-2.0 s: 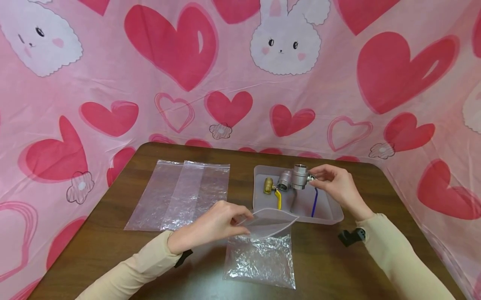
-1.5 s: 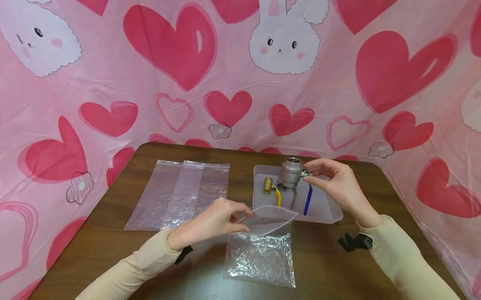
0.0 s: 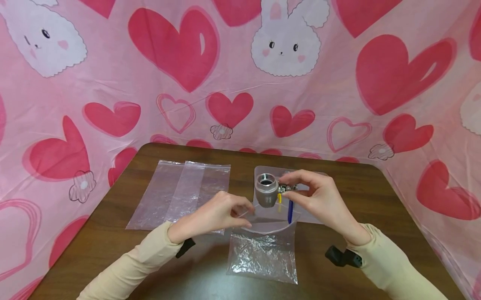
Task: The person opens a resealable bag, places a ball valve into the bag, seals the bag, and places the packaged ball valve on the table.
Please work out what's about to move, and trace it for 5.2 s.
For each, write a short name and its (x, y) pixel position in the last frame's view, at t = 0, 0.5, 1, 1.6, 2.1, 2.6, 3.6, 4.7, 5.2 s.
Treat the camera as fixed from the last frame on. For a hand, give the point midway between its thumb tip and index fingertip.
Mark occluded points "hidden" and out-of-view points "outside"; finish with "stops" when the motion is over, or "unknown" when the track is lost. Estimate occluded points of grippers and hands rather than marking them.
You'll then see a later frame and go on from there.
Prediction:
steel ball valve with blue handle: (268, 191) (264, 203) (261, 211) (260, 220) (256, 223) (253, 229) (250, 241) (254, 245) (254, 245)
clear resealable bag: (263, 244) (260, 246) (262, 246) (269, 247) (269, 248) (271, 253) hidden (265, 252) (265, 252)
right hand: (283, 191) (276, 201) (273, 210) (269, 217) (264, 221) (259, 227) (258, 238) (276, 219) (283, 235)

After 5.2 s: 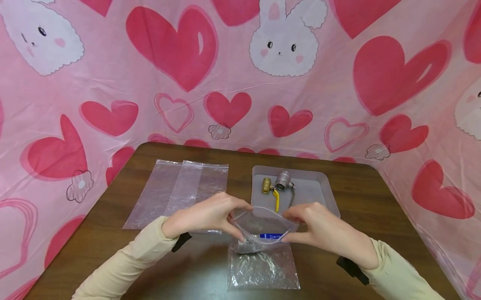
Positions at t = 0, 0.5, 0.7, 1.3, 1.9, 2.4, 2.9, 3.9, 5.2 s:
clear resealable bag: (263, 251) (263, 251) (262, 251) (262, 249) (262, 247) (264, 236) (266, 228) (268, 220) (267, 219)
left hand: (249, 228) (245, 222) (242, 218) (235, 214) (236, 211) (236, 206) (238, 201) (240, 189) (247, 190)
right hand: (281, 234) (289, 225) (291, 224) (294, 219) (294, 216) (297, 214) (302, 211) (308, 200) (297, 198)

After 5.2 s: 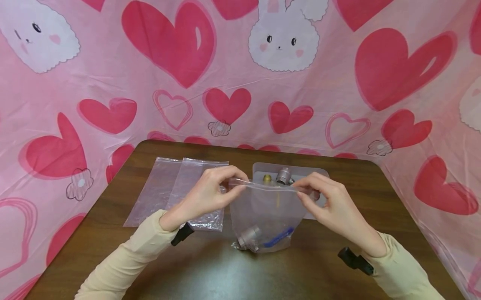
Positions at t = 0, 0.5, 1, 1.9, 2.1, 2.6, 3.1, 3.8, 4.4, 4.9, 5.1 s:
left hand: (246, 188) (250, 191) (256, 193) (263, 197) (265, 196) (265, 194) (252, 193) (247, 189) (246, 180) stops
right hand: (296, 196) (291, 199) (282, 197) (272, 200) (273, 199) (281, 199) (295, 197) (308, 197) (320, 199) (301, 210) (295, 222)

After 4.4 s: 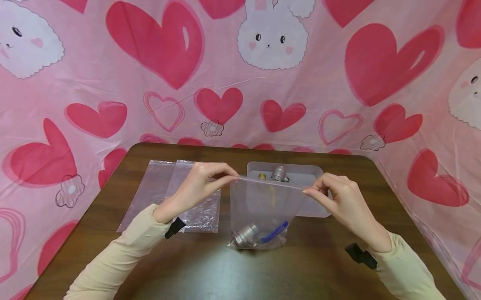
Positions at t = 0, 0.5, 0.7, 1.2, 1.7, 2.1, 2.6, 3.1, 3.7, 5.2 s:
steel ball valve with blue handle: (248, 235) (248, 235) (247, 236) (245, 236) (245, 238) (251, 246) (262, 261) (268, 265) (267, 265) (266, 251)
clear resealable bag: (266, 213) (266, 214) (265, 214) (262, 215) (261, 212) (265, 217) (274, 225) (275, 228) (272, 224) (273, 217)
right hand: (311, 198) (294, 209) (288, 221) (281, 234) (280, 239) (286, 241) (297, 248) (299, 244) (295, 246) (295, 235)

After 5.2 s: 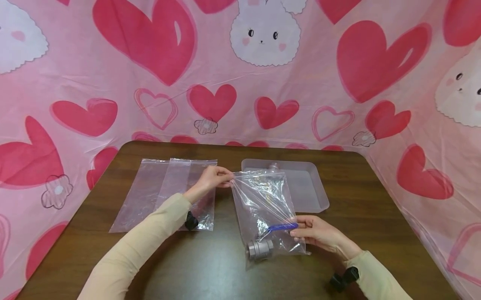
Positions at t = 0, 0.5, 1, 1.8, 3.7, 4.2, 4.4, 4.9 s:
steel ball valve with blue handle: (261, 247) (262, 246) (267, 245) (293, 239) hidden hidden hidden (349, 219)
clear resealable bag: (268, 214) (270, 215) (277, 216) (301, 211) hidden hidden hidden (351, 203)
left hand: (233, 177) (238, 176) (236, 189) (240, 235) (241, 257) stops
right hand: (290, 231) (292, 232) (299, 233) (326, 227) unknown

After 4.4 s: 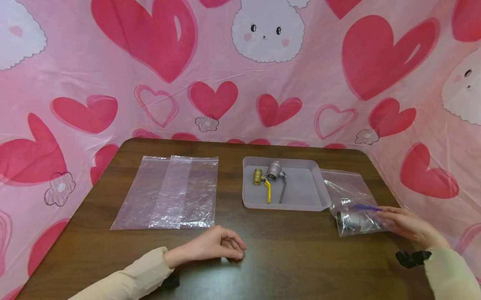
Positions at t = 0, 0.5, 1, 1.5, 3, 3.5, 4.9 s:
left hand: (243, 258) (243, 258) (238, 245) (225, 223) (178, 173) (172, 166) (169, 160)

